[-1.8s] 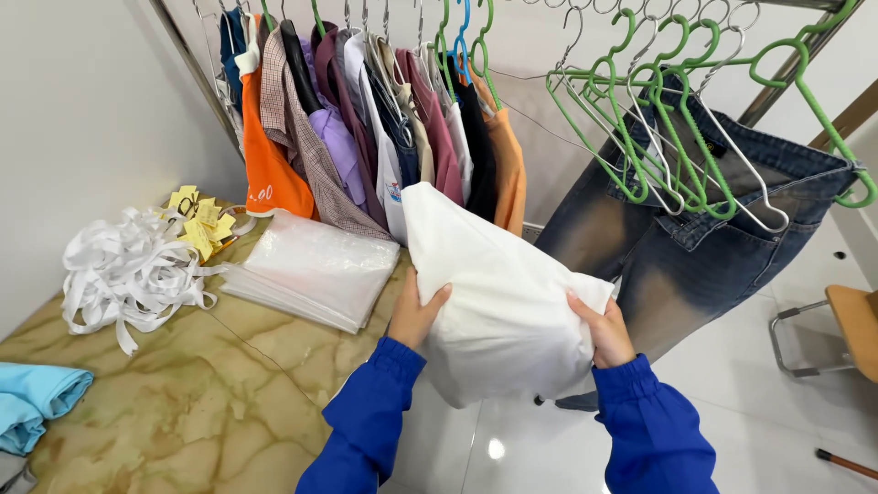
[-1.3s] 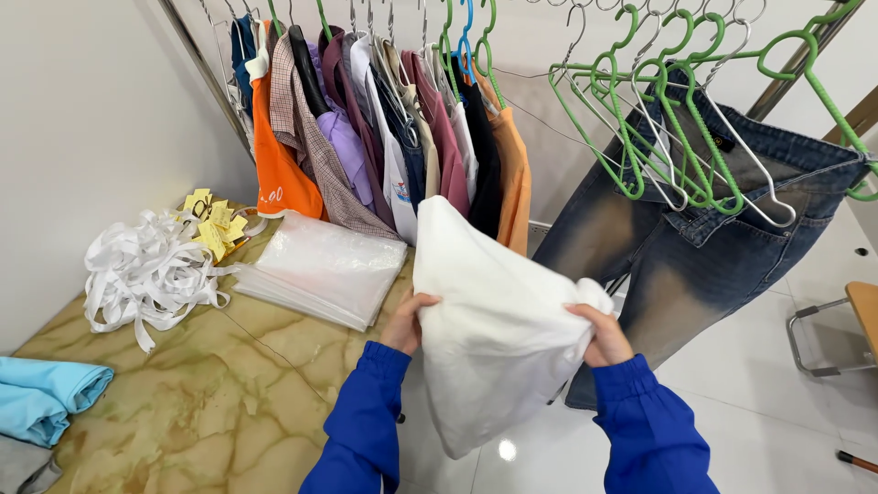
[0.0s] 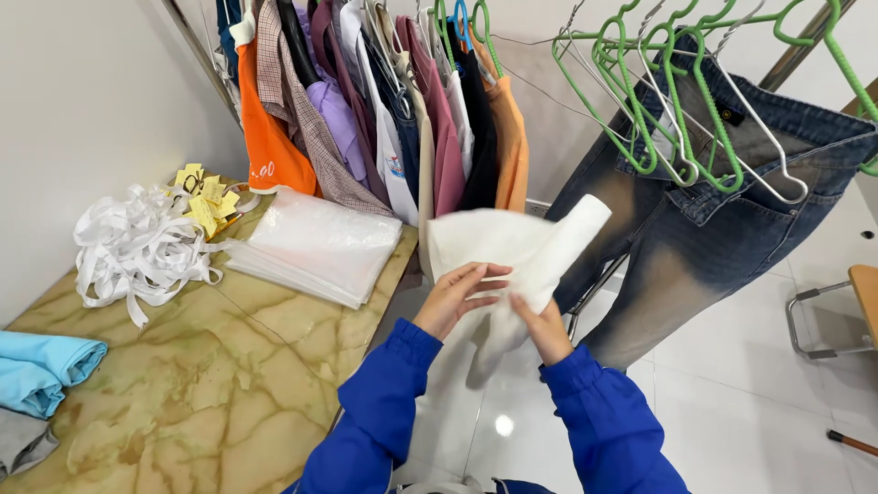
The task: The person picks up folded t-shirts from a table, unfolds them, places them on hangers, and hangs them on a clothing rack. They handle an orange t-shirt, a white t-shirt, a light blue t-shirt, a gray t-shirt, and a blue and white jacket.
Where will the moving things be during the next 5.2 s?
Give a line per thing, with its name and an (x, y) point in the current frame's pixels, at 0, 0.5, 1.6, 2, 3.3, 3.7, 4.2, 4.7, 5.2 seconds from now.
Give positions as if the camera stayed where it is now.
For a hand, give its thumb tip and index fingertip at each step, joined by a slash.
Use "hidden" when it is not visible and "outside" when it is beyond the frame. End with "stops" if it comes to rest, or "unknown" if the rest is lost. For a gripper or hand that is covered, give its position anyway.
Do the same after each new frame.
white t-shirt: (514, 268) (501, 299) (503, 301) (487, 321) (478, 338) (475, 331) (468, 362) (499, 338) (513, 347)
left hand: (486, 265)/(505, 269) (496, 300)/(477, 285) (475, 254)/(475, 260) (479, 259)/(461, 267) (488, 288)/(476, 313) (440, 269)/(440, 284) (447, 310)/(437, 290) (440, 288)/(435, 290) (492, 355)/(481, 275)
right hand: (511, 292)/(522, 273) (525, 280)/(509, 272) (500, 307)/(501, 285) (511, 293)/(503, 279) (510, 327)/(509, 304) (521, 292)/(497, 298) (534, 281)/(529, 269) (536, 290)/(530, 291) (517, 287)/(512, 297)

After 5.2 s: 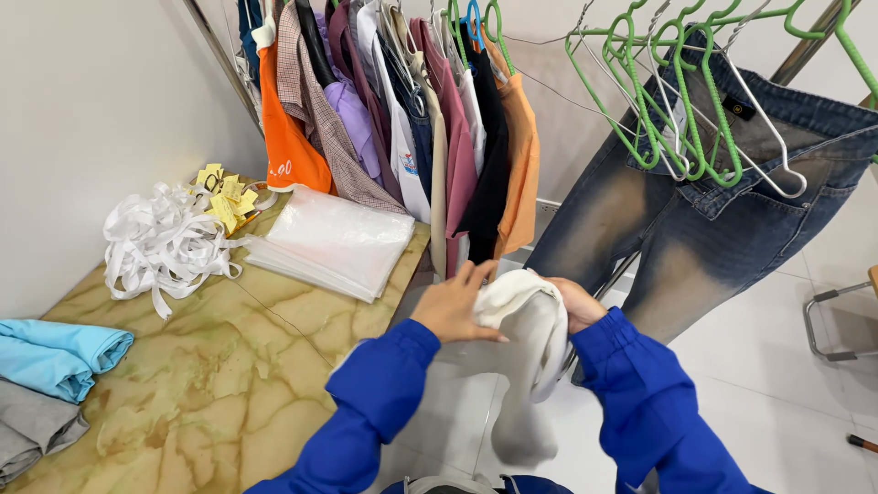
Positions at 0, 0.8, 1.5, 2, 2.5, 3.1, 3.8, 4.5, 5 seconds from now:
white t-shirt: (524, 336) (511, 340) (476, 332) (487, 335) (523, 329) (543, 256) (533, 220) (519, 210) (523, 253)
white wire hanger: (613, 82) (613, 82) (613, 82) (613, 82) (613, 82) (613, 82) (554, 76) (569, 73) (588, 122)
left hand: (504, 343)/(493, 265) (486, 286)/(502, 280) (484, 271)/(485, 283) (420, 265)/(422, 269) (472, 290)/(461, 276) (507, 174)/(492, 179) (516, 150)/(502, 155) (500, 141)/(487, 149) (495, 173)/(485, 183)
right hand: (528, 278)/(523, 289) (532, 291)/(523, 292) (499, 324)/(507, 308) (551, 299)/(553, 292) (600, 301)/(594, 280) (636, 176)/(641, 151) (608, 152)/(607, 144) (590, 116)/(601, 136) (596, 177)/(599, 176)

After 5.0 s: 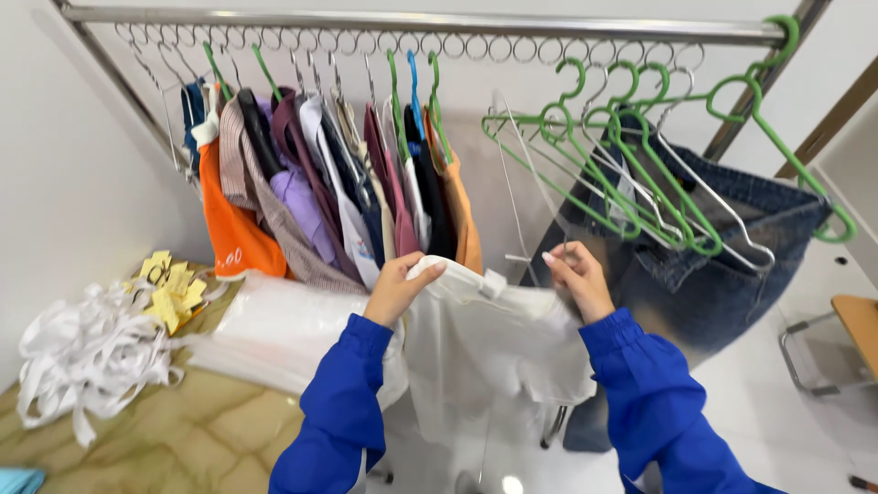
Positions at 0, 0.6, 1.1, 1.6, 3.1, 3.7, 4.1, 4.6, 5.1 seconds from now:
white t-shirt: (480, 350) outside outside outside outside (429, 477) (452, 477) (457, 483) (468, 462)
white wire hanger: (532, 206) (506, 349) (423, 405) (432, 364) (510, 355) (498, 398) (511, 383) (507, 376) (478, 390)
left hand: (443, 264)/(433, 275) (407, 395)/(387, 415) (313, 414)/(306, 445) (363, 430)/(352, 443) (400, 374)/(390, 397) (407, 405)/(403, 412) (384, 407)/(381, 404) (371, 392)/(363, 390) (421, 390)/(416, 386)
right hand: (549, 257)/(552, 255) (546, 345)/(523, 355) (443, 393)/(421, 410) (448, 373)/(456, 428) (511, 354)/(535, 384) (496, 383)/(501, 399) (535, 329)/(522, 348) (511, 332)/(535, 360) (477, 360)/(499, 377)

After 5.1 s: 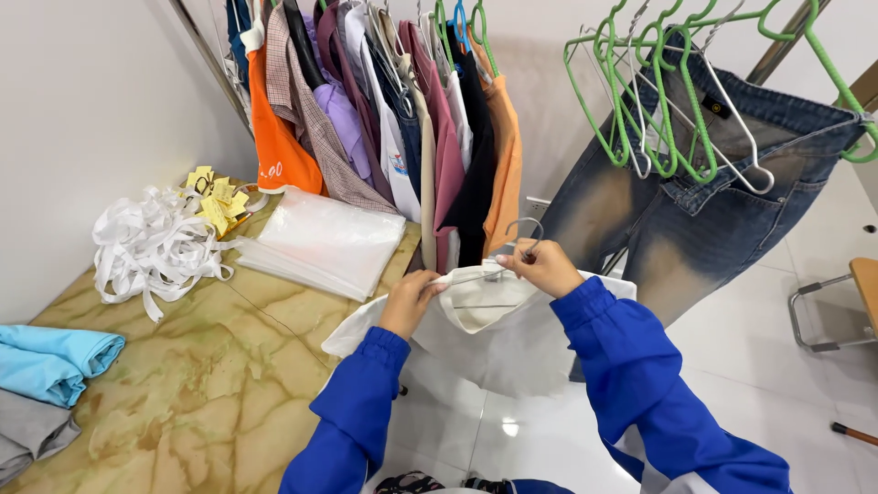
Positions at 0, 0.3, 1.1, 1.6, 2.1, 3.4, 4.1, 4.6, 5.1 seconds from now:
white t-shirt: (487, 336) (484, 336) (580, 346) (566, 261) (530, 169) (526, 181) stops
white wire hanger: (501, 274) (487, 281) (581, 239) (575, 146) (527, 43) (469, 27) hidden hidden hidden
light blue t-shirt: (55, 360) (55, 360) (55, 360) (55, 360) (55, 360) (55, 360) (55, 360) (55, 360) (84, 355)
left hand: (447, 285)/(442, 283) (432, 273)/(426, 278) (511, 238)/(515, 234) (489, 200)/(500, 200) (457, 132)/(470, 134) (205, 258)/(224, 250) outside outside outside
right hand: (500, 257)/(518, 274) (537, 282)/(531, 266) (656, 282)/(654, 299) (598, 211)/(604, 225) (555, 110)/(562, 117) (412, 172)/(409, 177) (162, 363)/(170, 358) (119, 362)/(148, 325) (150, 354)/(152, 336)

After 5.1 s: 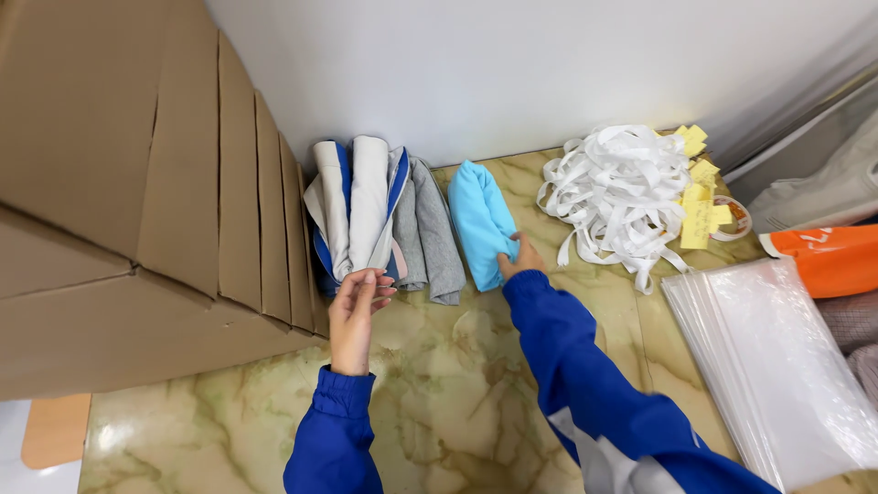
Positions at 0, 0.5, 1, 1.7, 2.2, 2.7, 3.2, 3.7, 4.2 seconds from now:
light blue t-shirt: (481, 224) (587, 400) outside outside outside outside outside outside outside
left hand: (369, 275)/(380, 272) (569, 318)/(551, 316) outside outside outside outside outside outside outside
right hand: (501, 254)/(512, 239) (593, 428)/(612, 388) outside outside outside outside outside outside outside

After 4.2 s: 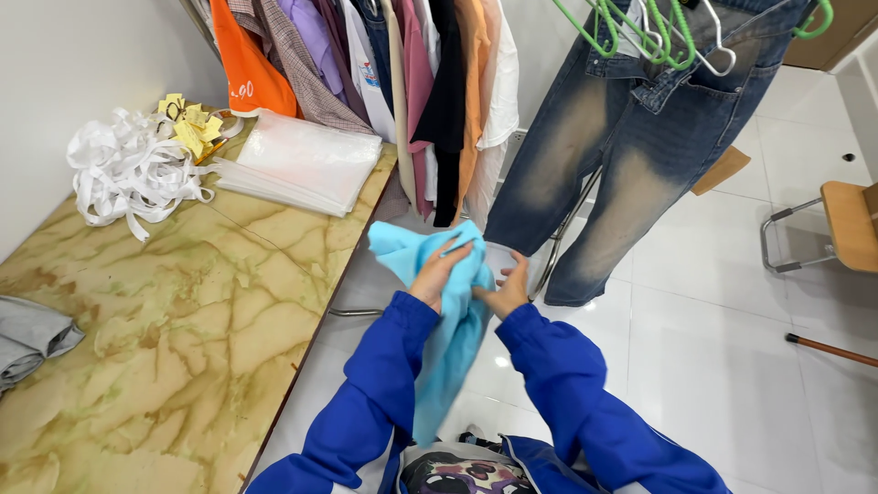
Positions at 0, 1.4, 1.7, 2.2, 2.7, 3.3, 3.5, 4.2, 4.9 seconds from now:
light blue t-shirt: (446, 302) (455, 275) (470, 268) (520, 294) (460, 293) (514, 294) (505, 295) (490, 293) (525, 302)
left hand: (474, 246)/(468, 234) (374, 221)/(375, 217) (363, 222)/(353, 222) (468, 248)/(491, 227) (479, 246)/(454, 261) (476, 261)/(470, 240) (477, 234)/(486, 232) (492, 287)/(484, 236) (521, 272)/(512, 225)
right hand: (472, 287)/(514, 251) (533, 260)/(537, 264) (538, 250)/(539, 249) (485, 227)/(480, 228) (483, 266)/(489, 234) (506, 220)/(487, 247) (524, 215)/(496, 255) (509, 279)/(501, 241) (547, 249)/(538, 260)

